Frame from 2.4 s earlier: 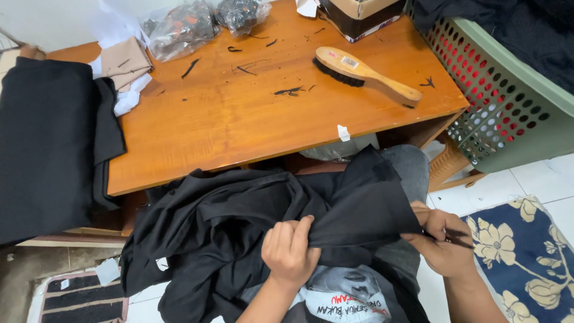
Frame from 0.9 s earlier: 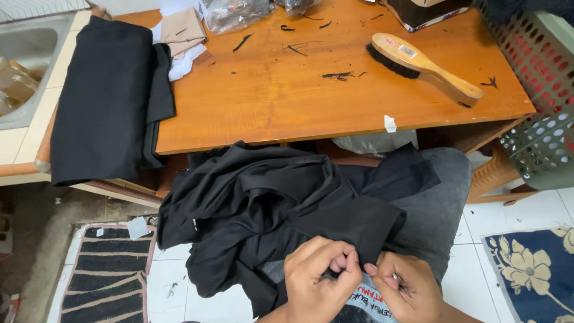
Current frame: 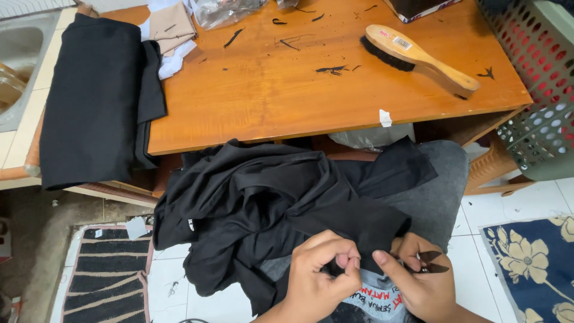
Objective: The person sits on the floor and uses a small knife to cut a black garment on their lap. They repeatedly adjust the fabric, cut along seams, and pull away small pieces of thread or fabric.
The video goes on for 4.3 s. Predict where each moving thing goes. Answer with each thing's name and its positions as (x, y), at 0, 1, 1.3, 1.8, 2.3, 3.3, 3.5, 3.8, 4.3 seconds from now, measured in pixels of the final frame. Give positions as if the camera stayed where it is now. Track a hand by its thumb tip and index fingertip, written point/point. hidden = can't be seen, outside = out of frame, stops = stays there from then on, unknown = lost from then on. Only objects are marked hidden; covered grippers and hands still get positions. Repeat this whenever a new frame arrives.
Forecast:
black garment: (278, 211) (282, 204) (283, 204) (283, 200) (283, 201) (292, 197) (293, 193) (295, 196) (277, 202)
small thread snips: (427, 263) (381, 281) (382, 280) (431, 277) (417, 182) (459, 173) (515, 196) (508, 212) (412, 208)
left hand: (352, 260)/(356, 265) (361, 258)/(363, 260) (363, 260)/(363, 267) (336, 246)/(339, 254) (347, 226)/(334, 191) (325, 227)/(316, 229) (322, 216)/(303, 228) (303, 210)/(294, 228) (345, 246)/(289, 177)
right hand: (380, 253)/(414, 271) (382, 259)/(375, 296) (383, 259)/(377, 294) (426, 259)/(413, 273) (396, 182)/(410, 189) (421, 170)/(445, 187) (465, 179)/(492, 203) (466, 194)/(489, 219) (378, 215)/(406, 212)

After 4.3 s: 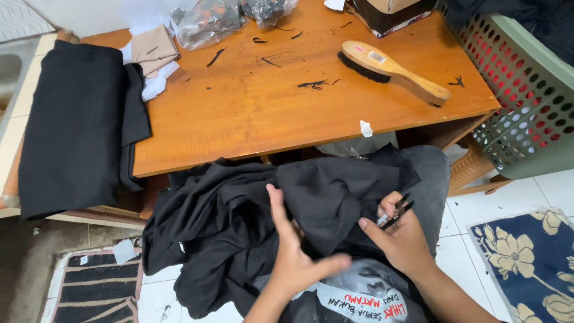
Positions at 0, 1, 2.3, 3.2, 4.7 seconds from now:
black garment: (265, 215) (277, 214) (292, 223) (272, 211) (272, 216)
small thread snips: (396, 214) (500, 201) (430, 215) (411, 228) (416, 249)
left hand: (332, 256)/(275, 190) (301, 232)/(322, 210) (284, 186)/(286, 190) (341, 236)/(349, 230) (324, 248)/(331, 246)
right hand: (364, 222)/(391, 218) (457, 187)/(478, 210) (388, 218)/(425, 226) (372, 236)/(405, 241) (380, 244)/(405, 261)

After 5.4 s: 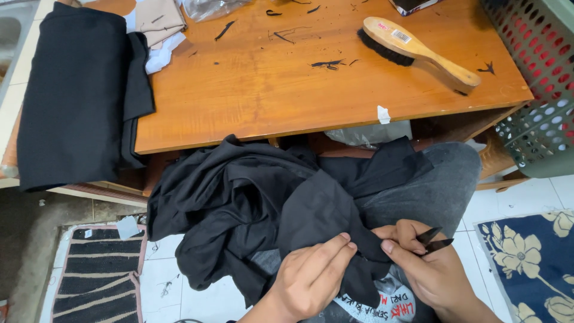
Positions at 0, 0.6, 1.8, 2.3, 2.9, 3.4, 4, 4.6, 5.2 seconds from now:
small thread snips: (429, 242) (432, 243) (377, 288) (376, 283) (377, 286) (377, 287) (391, 278) (402, 258) (397, 253)
left hand: (344, 254)/(351, 245) (345, 251)/(345, 250) (357, 255)/(348, 273) (356, 252)/(354, 276) (349, 256)/(346, 280) (345, 254)/(337, 289) (343, 254)/(324, 283) (351, 253)/(334, 277) (361, 262)/(353, 255)
right hand: (386, 241)/(416, 257) (389, 244)/(419, 257) (371, 266)/(359, 276) (371, 260)/(358, 269) (368, 262)/(360, 269) (368, 264)/(362, 272) (387, 261)/(377, 266) (379, 256)/(373, 255) (409, 259)/(395, 235)

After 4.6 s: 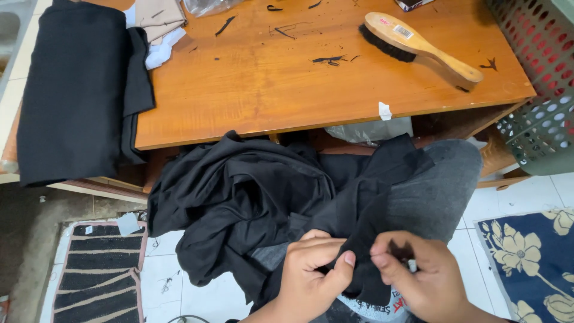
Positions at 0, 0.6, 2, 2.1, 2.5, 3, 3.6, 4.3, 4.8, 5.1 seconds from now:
small thread snips: (404, 256) (399, 250) (418, 261) (403, 266) (443, 251) (484, 264) (420, 269) (394, 285) (422, 251) (382, 272)
left hand: (353, 250)/(335, 274) (362, 259)/(355, 252) (346, 248)/(332, 268) (345, 246)/(320, 272) (344, 246)/(324, 269) (348, 250)/(348, 264) (337, 230)/(329, 257) (356, 245)/(362, 244) (354, 248)/(364, 248) (359, 249)/(370, 246)
right hand: (380, 253)/(374, 252) (411, 256)/(396, 232) (393, 287)/(389, 233) (375, 276)/(375, 232) (426, 265)/(407, 235) (435, 256)/(423, 265) (381, 261)/(380, 243) (365, 253)/(366, 243) (380, 237)/(378, 235) (378, 236)/(365, 237)

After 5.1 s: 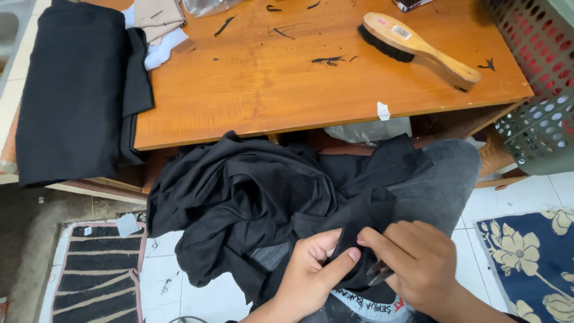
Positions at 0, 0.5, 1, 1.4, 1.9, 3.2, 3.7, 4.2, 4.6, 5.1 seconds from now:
small thread snips: (380, 272) (531, 228) (381, 287) (382, 286) (381, 285) (383, 285) (382, 284) (382, 285) (381, 280) (397, 276)
left hand: (357, 249)/(368, 246) (357, 248)/(334, 265) (358, 254)/(354, 263) (358, 254)/(360, 260) (358, 254)/(360, 260) (360, 257)/(353, 268) (358, 255)/(357, 264) (358, 254)/(356, 265) (359, 255)/(358, 262) (349, 248)/(325, 278)
right hand: (376, 236)/(363, 237) (559, 208)/(517, 200) (375, 267)/(363, 278) (374, 265)/(357, 272) (372, 263)/(356, 273) (373, 262)/(361, 279) (370, 263)/(360, 277) (369, 263)/(359, 279) (370, 260)/(362, 280) (370, 257)/(369, 248)

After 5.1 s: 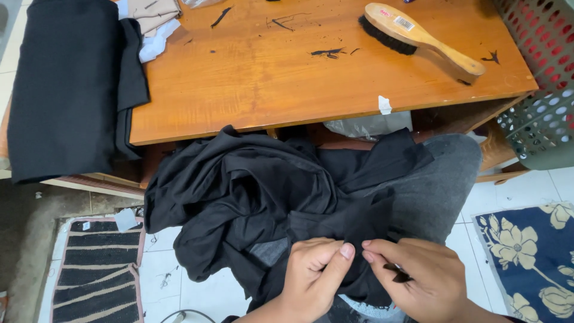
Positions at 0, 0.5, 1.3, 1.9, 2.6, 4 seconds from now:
small thread snips: (398, 273) (409, 258) (423, 260) (384, 280) (383, 274) (413, 251)
left hand: (350, 244)/(326, 275) (344, 238)/(315, 267) (340, 234)/(326, 257) (356, 248)/(366, 254) (360, 247)/(364, 266) (352, 243)/(353, 239)
right hand: (371, 253)/(370, 245) (386, 251)/(382, 259) (402, 270)/(394, 245) (371, 250)/(364, 284) (370, 244)/(366, 278) (411, 222)/(397, 242)

